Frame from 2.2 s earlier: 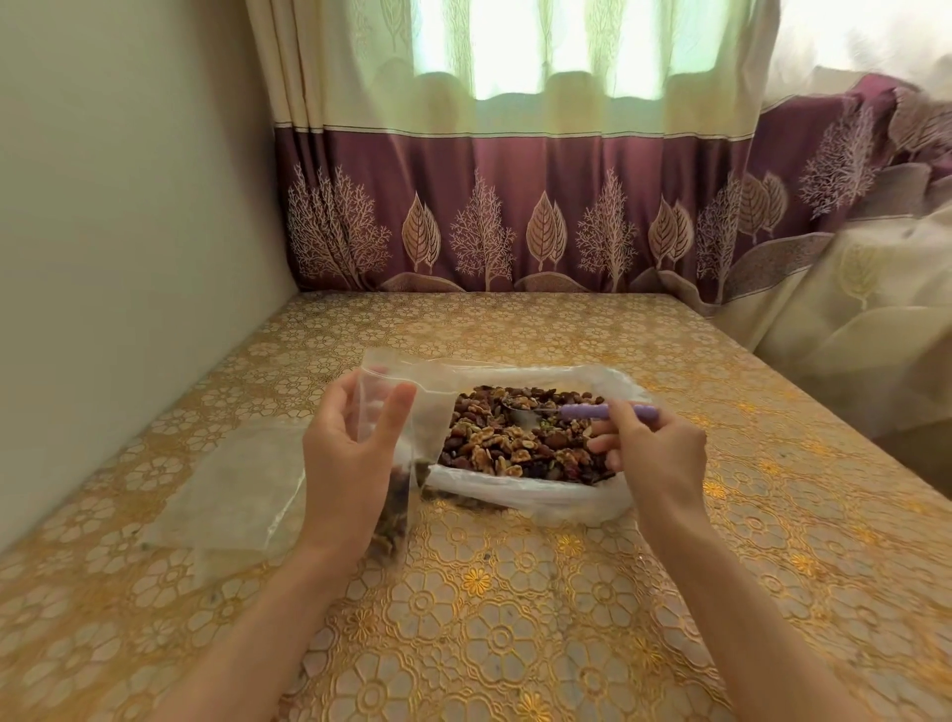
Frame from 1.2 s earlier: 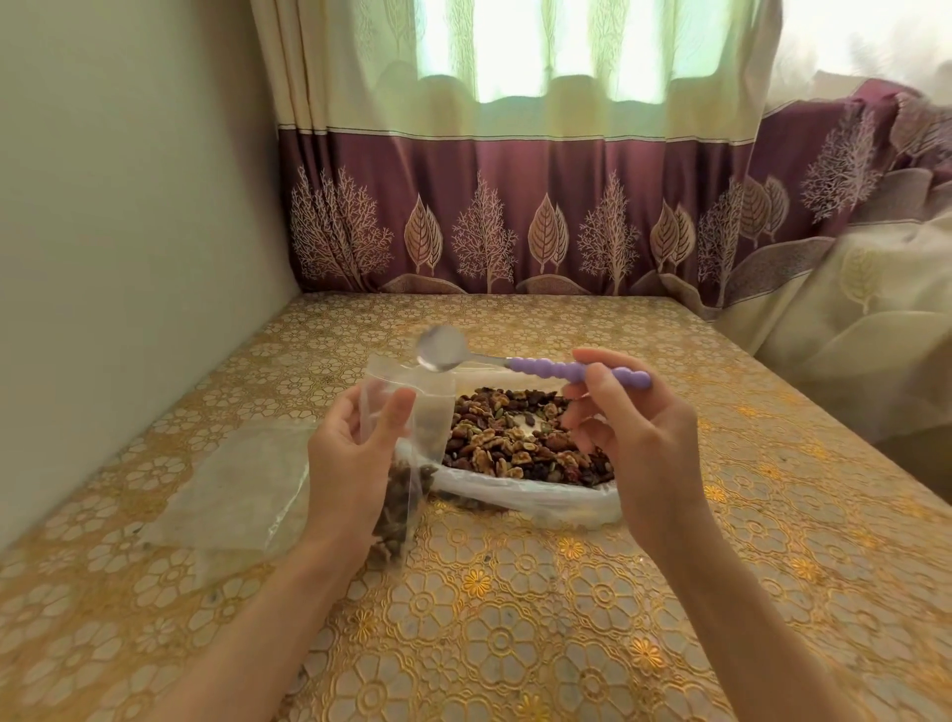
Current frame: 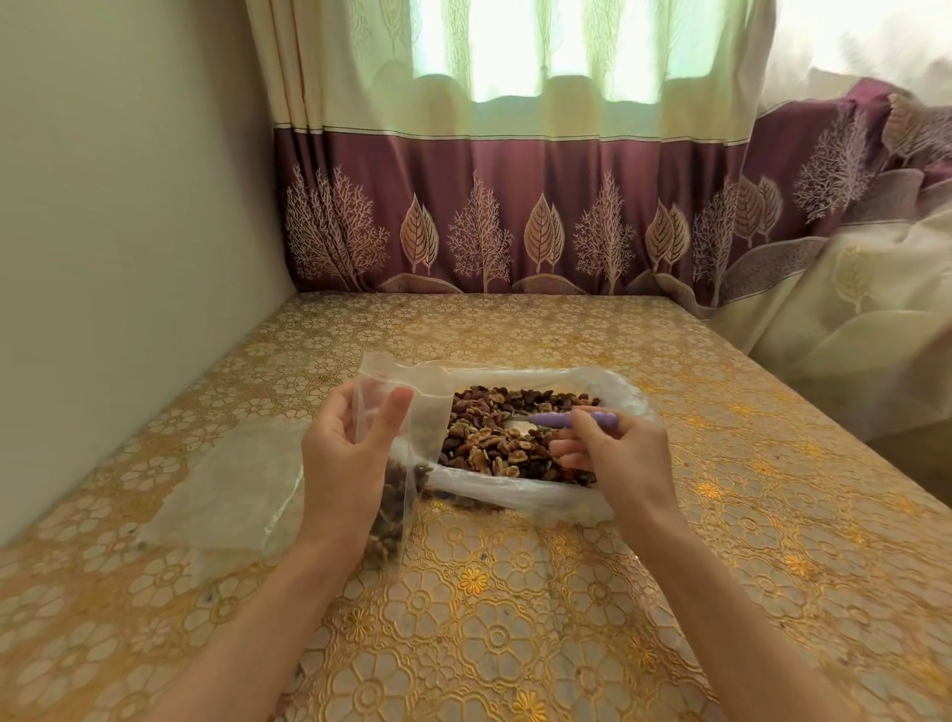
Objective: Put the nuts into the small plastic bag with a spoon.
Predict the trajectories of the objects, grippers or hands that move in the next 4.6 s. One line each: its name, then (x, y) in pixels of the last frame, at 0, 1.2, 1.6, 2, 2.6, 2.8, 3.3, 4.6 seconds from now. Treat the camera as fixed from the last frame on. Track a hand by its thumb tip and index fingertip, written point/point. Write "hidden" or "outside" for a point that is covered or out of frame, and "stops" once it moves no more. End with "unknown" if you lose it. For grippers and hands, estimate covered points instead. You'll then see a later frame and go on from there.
metal spoon with purple handle: (553, 420) (493, 389) (562, 360) (590, 405) (573, 423) (581, 416) (552, 371) (580, 407)
left hand: (404, 392)/(397, 384) (405, 394)/(400, 384) (405, 391)/(399, 389) (402, 389)/(394, 383) (405, 387)/(398, 384) (412, 399)/(400, 382) (422, 400)/(407, 382) (415, 403)/(389, 366)
right hand: (573, 411)/(547, 418) (547, 393)/(528, 381) (612, 364)/(599, 358) (610, 383)/(585, 401) (603, 402)/(569, 426) (616, 397)/(590, 409) (609, 355)/(581, 376) (605, 373)/(584, 402)

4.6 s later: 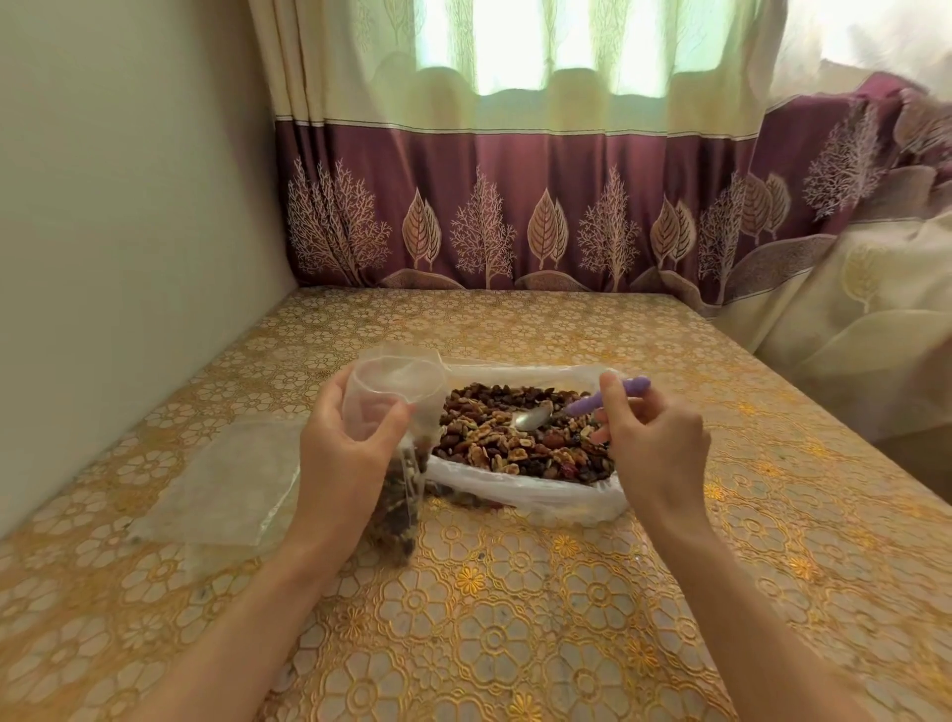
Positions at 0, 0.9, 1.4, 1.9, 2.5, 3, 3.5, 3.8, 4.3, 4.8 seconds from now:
metal spoon with purple handle: (582, 405) (563, 381) (501, 361) (525, 353) (581, 408) (555, 408) (569, 403) (554, 360) (503, 374) (583, 395)
left hand: (413, 399)/(388, 361) (437, 398)/(398, 360) (432, 391)/(409, 378) (431, 391)/(398, 360) (431, 390)/(402, 356) (432, 389)/(400, 355) (430, 389)/(396, 353) (434, 391)/(398, 356) (436, 398)/(375, 353) (428, 404)/(410, 387)
right hand: (607, 370)/(585, 400) (601, 374)/(571, 385) (569, 357)/(544, 353) (591, 366)/(567, 349) (601, 380)/(578, 403) (571, 405)/(552, 404) (597, 399)/(574, 389) (599, 367)/(587, 360) (554, 383)/(544, 363) (612, 383)/(604, 389)

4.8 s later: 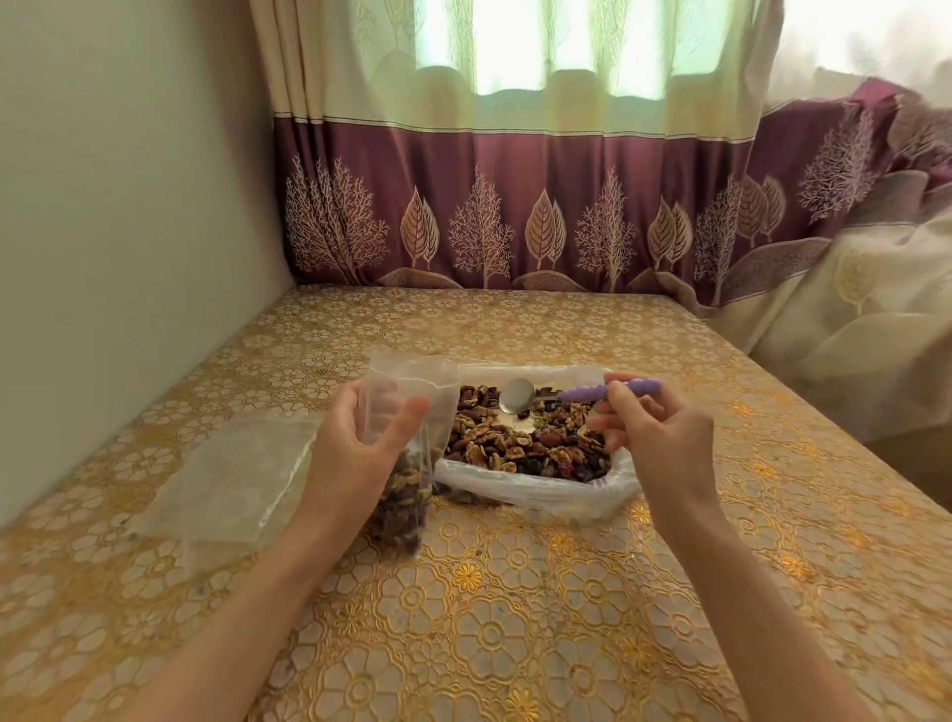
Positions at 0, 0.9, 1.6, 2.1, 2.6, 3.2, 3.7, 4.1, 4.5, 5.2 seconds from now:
metal spoon with purple handle: (580, 395) (573, 422) (539, 377) (581, 377) (574, 403) (542, 410) (546, 369) (490, 370) (509, 365) (566, 384)
small clear plastic bag of nuts: (405, 456) (403, 461) (408, 458) (407, 459) (402, 456) (381, 447) stops
left hand: (426, 402)/(408, 385) (410, 400)/(405, 373) (458, 460)/(416, 387) (456, 459)/(410, 382) (437, 450)/(407, 384) (413, 437)/(375, 376) (412, 435)/(377, 385) (415, 438)/(375, 388) (428, 445)/(375, 386) (427, 467)/(386, 374)
right hand: (609, 382)/(601, 388) (606, 408)/(586, 421) (592, 365)/(573, 375) (628, 368)/(614, 373) (592, 386)/(570, 401) (574, 398)/(540, 411) (592, 363)/(574, 373) (544, 353)/(525, 360) (564, 371)/(544, 356) (596, 357)/(572, 381)

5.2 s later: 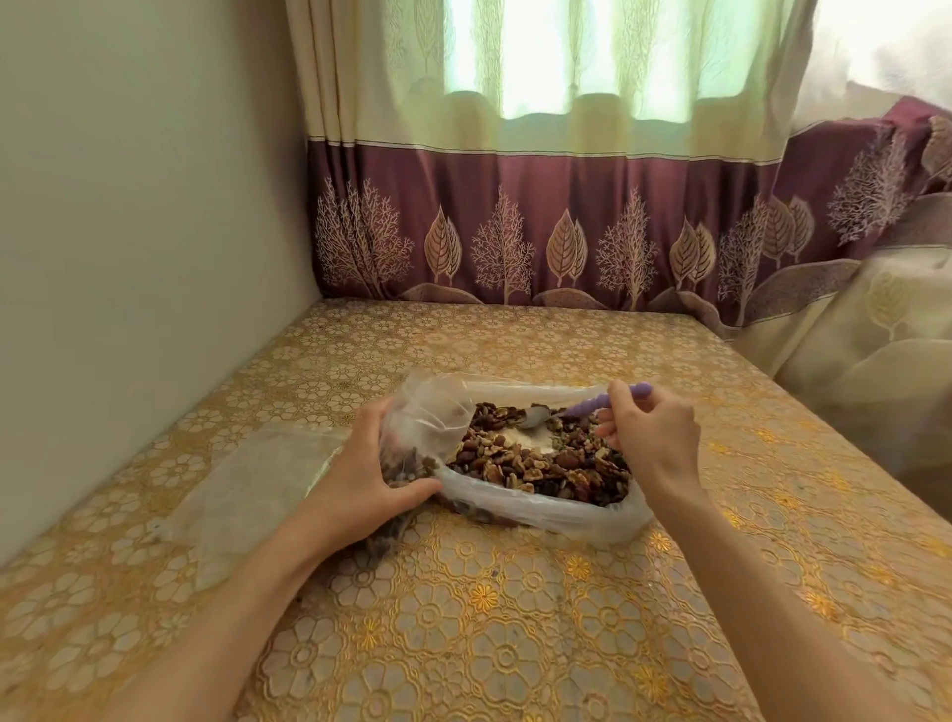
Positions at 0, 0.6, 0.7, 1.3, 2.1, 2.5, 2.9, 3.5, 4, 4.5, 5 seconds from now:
metal spoon with purple handle: (585, 406) (561, 402) (560, 400) (518, 350) (544, 348) (595, 394) (579, 419) (570, 431) (583, 414) (563, 345) (523, 364)
small clear plastic bag of nuts: (406, 462) (389, 447) (394, 445) (389, 443) (387, 445) (393, 451) (391, 453) (392, 446) (393, 449) (402, 454) (403, 455)
left hand: (446, 485)/(409, 391) (422, 454)/(392, 396) (425, 465)/(392, 408) (423, 466)/(384, 411) (413, 444)/(388, 402) (430, 445)/(405, 370) (456, 417)/(433, 368) (456, 392)/(420, 336) (460, 385)/(449, 393) (432, 476)/(388, 358) (422, 536)/(386, 413)
right hand: (616, 380)/(591, 404) (609, 380)/(587, 396) (610, 380)/(588, 394) (579, 318)/(554, 342) (606, 326)/(584, 341) (637, 366)/(623, 382) (616, 399)/(602, 408) (615, 406)/(586, 428) (636, 396)/(606, 413) (629, 322)/(598, 346) (581, 341)/(559, 351)

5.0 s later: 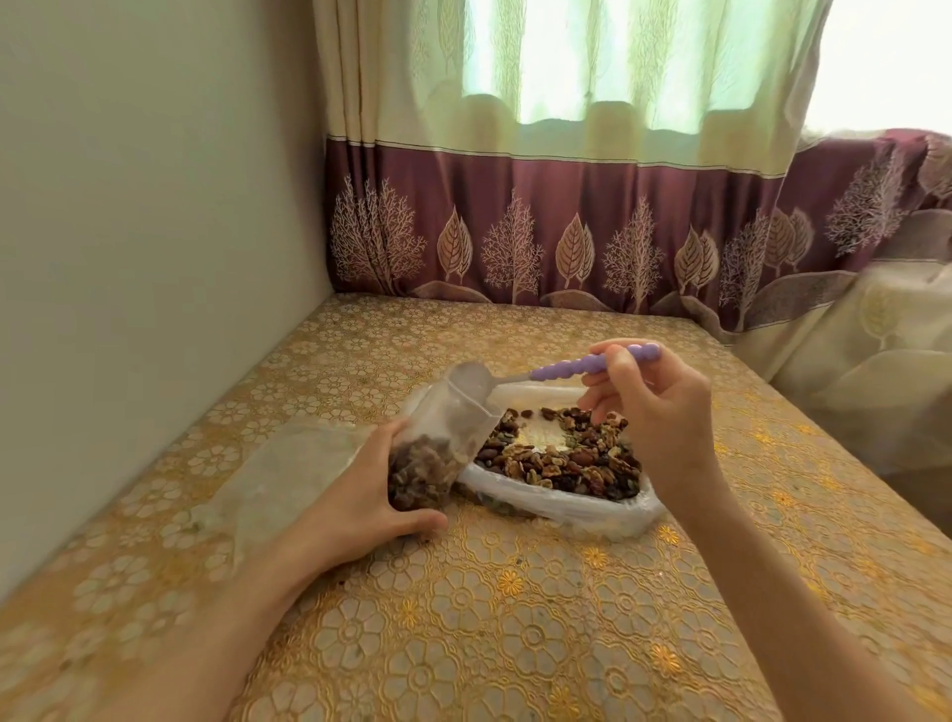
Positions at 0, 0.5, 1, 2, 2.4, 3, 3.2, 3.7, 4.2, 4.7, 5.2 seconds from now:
metal spoon with purple handle: (553, 371) (603, 414) (550, 421) (521, 391) (582, 379) (556, 416) (537, 419) (574, 396) (528, 390) (557, 375) (636, 425)
small clear plastic bag of nuts: (433, 451) (428, 448) (423, 434) (421, 442) stops
left hand: (454, 528)/(414, 411) (445, 498)/(409, 408) (442, 477)/(403, 408) (439, 483)/(405, 421) (433, 476)/(398, 425) (432, 473)/(391, 422) (433, 473)/(393, 422) (436, 482)/(403, 427) stops
right hand: (609, 350)/(589, 359) (638, 385)/(620, 404) (583, 411)/(559, 431) (575, 386)/(557, 380) (637, 372)/(612, 382) (583, 401)/(555, 416) (568, 404)/(539, 422) (627, 386)/(597, 400) (581, 368)/(557, 386) (616, 368)/(595, 371) (684, 388)/(655, 417)

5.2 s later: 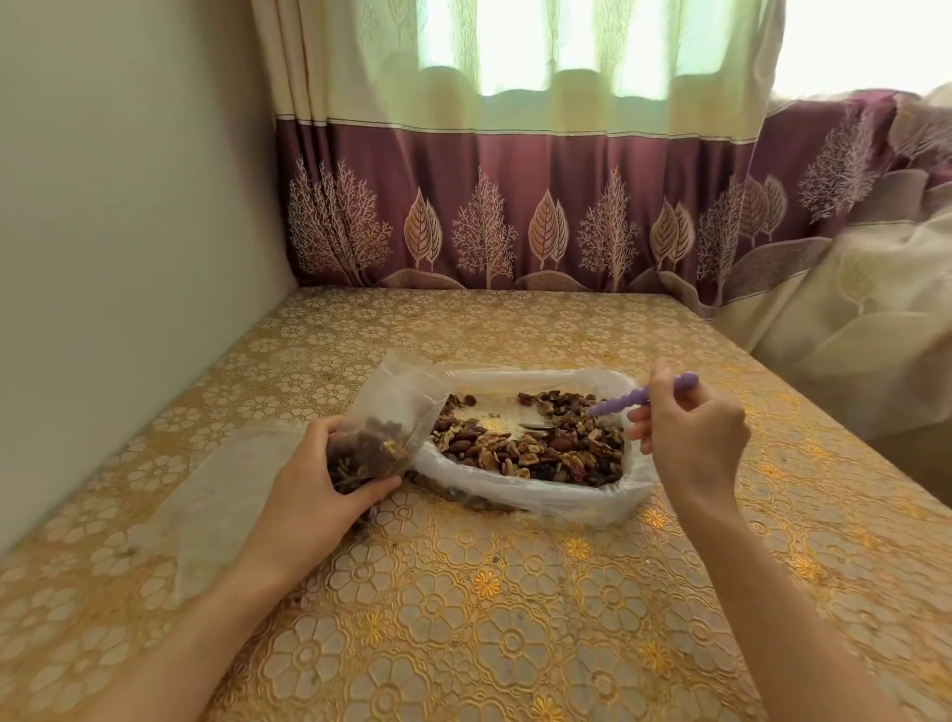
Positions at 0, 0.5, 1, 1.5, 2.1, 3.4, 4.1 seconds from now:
metal spoon with purple handle: (614, 405) (629, 404) (612, 403) (539, 368) (510, 365) (609, 412) (601, 397)
small clear plastic bag of nuts: (379, 436) (380, 436) (380, 437) (393, 445) (384, 443) (373, 442) (392, 456)
left hand: (402, 482)/(365, 424) (402, 481)/(365, 424) (402, 483)/(366, 426) (413, 485)/(379, 425) (410, 476)/(389, 431) (393, 450)/(370, 430) (422, 484)/(379, 424)
right hand: (663, 362)/(635, 394) (682, 368)/(659, 395) (666, 383)/(639, 399) (610, 338)/(575, 366) (574, 348)/(551, 355) (664, 367)/(639, 397) (665, 361)/(633, 390)

